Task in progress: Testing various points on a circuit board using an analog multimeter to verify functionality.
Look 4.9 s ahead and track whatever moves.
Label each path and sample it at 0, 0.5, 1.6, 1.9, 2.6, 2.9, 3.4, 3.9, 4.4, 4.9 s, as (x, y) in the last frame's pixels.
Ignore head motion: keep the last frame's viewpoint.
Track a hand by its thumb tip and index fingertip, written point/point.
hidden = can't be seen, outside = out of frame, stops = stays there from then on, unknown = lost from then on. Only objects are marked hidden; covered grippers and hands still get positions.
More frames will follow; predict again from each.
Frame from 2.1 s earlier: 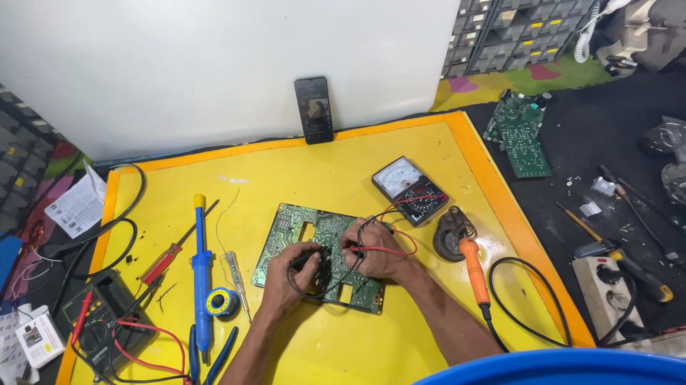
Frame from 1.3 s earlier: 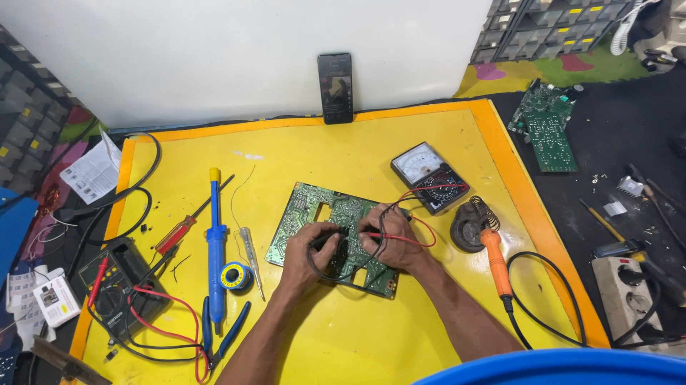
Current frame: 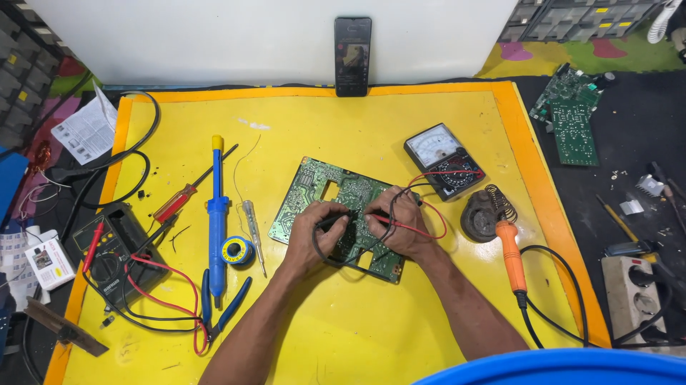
red multimeter probe: (384, 219) (385, 219) (383, 220) (383, 217) (383, 210) stops
left hand: (347, 220)/(347, 212) (344, 220)/(346, 212) (343, 219)/(344, 211) (345, 224)/(344, 217) (344, 222)/(343, 215) (345, 219)/(346, 211) (346, 221)/(346, 213) (348, 223)/(348, 215) (351, 218)/(354, 204) (328, 214)/(336, 187)
right hand: (365, 216)/(367, 213) (365, 216)/(369, 215) (364, 216)/(368, 214) (365, 212)/(366, 208) (367, 204)/(370, 198) (366, 205)/(366, 199) stops

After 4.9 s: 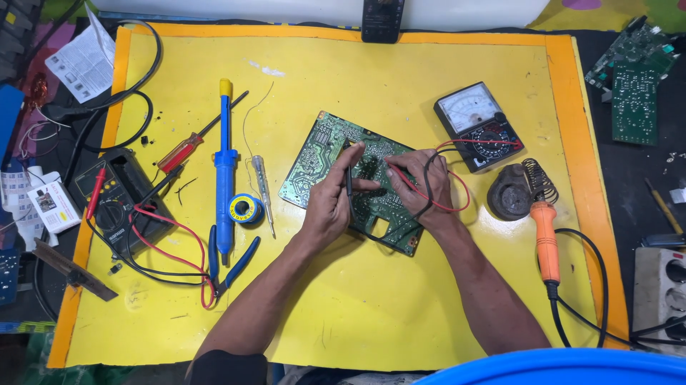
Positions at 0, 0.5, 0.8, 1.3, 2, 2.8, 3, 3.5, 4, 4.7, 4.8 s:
black multimeter probe: (349, 180) (350, 184) (352, 185) (348, 183) (347, 183) (361, 199) (372, 203) (387, 230) (386, 218) stops
left hand: (345, 179)/(357, 149) (354, 182)/(365, 158) (352, 182)/(364, 158) (350, 183)/(360, 158) (355, 184)/(362, 161) (375, 189)/(376, 181) (377, 195)/(384, 184) (396, 231)/(406, 213) (348, 192)/(369, 162) (344, 185)/(365, 171) (344, 186)/(367, 174)

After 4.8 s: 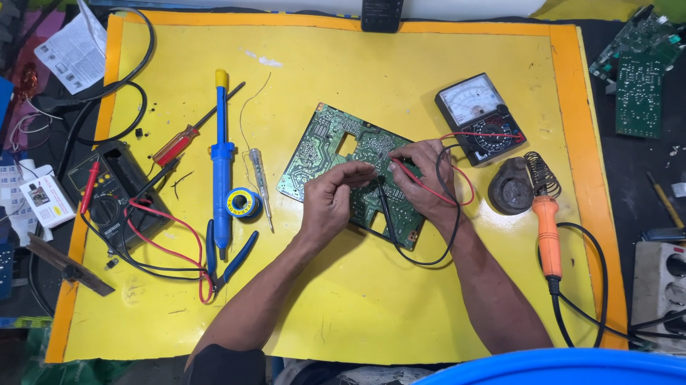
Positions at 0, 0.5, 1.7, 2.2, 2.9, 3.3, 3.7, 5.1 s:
black multimeter probe: (387, 213) (387, 213) (354, 196) (355, 182) (350, 181) (351, 182) (353, 186) (357, 186)
left hand: (344, 180)/(368, 168) (345, 178)/(367, 163) (367, 177)/(376, 167) (370, 186)/(373, 171) (367, 186)/(367, 175) (371, 189)/(372, 178) stops

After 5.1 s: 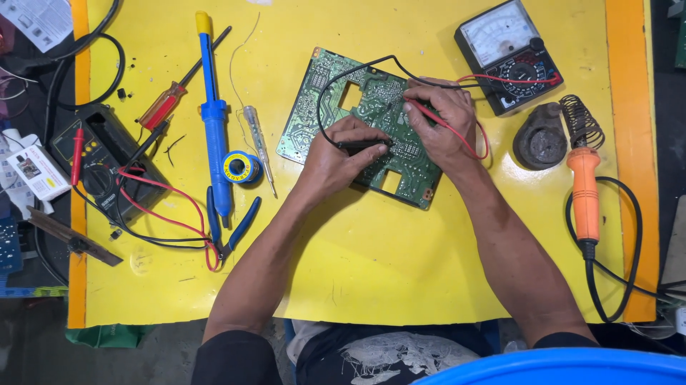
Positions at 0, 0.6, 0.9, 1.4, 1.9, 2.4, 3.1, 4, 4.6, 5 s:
red multimeter probe: (424, 110) (421, 110) (421, 111) (423, 111) (429, 114) (425, 113) (422, 113) (426, 115) (430, 121) (431, 122)
right hand: (404, 106)/(404, 96) (400, 106)/(402, 95) (399, 107)/(401, 98) (401, 104)/(404, 96) (405, 104)/(409, 95) (401, 105)/(403, 97) (399, 106)/(399, 97) (400, 108)/(402, 101) (407, 116)/(406, 111) (404, 117)/(404, 112)

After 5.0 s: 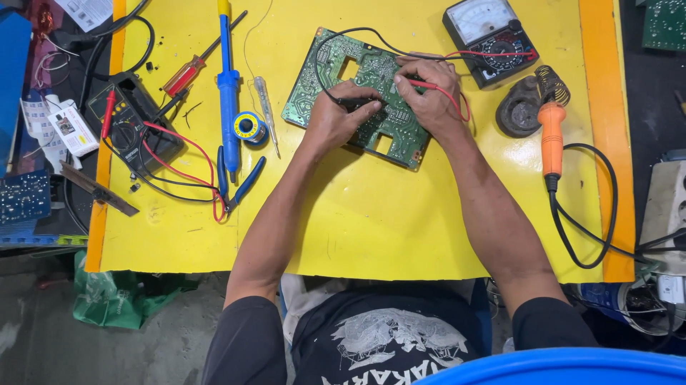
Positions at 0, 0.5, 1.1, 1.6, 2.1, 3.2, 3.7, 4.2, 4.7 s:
black multimeter probe: (359, 102) (343, 90) (312, 50) (312, 52) (306, 46) (313, 49) stops
red multimeter probe: (419, 83) (415, 80) (422, 63) (422, 60) (416, 60) (410, 63) stops
left hand: (379, 105)/(378, 96) (365, 90)/(363, 81) (335, 53)/(333, 51) (335, 49)/(332, 47) (328, 39)/(328, 37) (332, 42)/(332, 37) (335, 44)/(329, 34) (337, 47)/(329, 35) (335, 44)/(334, 37)
right hand: (395, 77)/(396, 75) (391, 77)/(394, 75) (396, 65)/(398, 67) (394, 56)/(397, 58) (391, 55)/(394, 52) (390, 60)/(391, 53) stops

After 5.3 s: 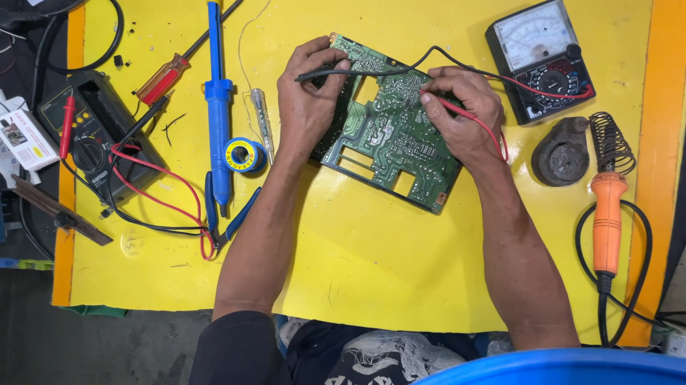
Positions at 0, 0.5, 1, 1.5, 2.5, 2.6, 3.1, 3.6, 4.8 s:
black multimeter probe: (319, 73) (321, 70) (323, 69) (324, 73) (345, 82) (371, 76) (368, 96) (376, 97) (380, 99)
left hand: (345, 63)/(346, 54) (346, 64)/(342, 54) (349, 66)/(343, 52) (347, 65)/(348, 56) (365, 76)/(363, 66) (382, 85)/(381, 79) (388, 90)/(393, 75) (392, 98)/(392, 87) (398, 98)/(397, 86)

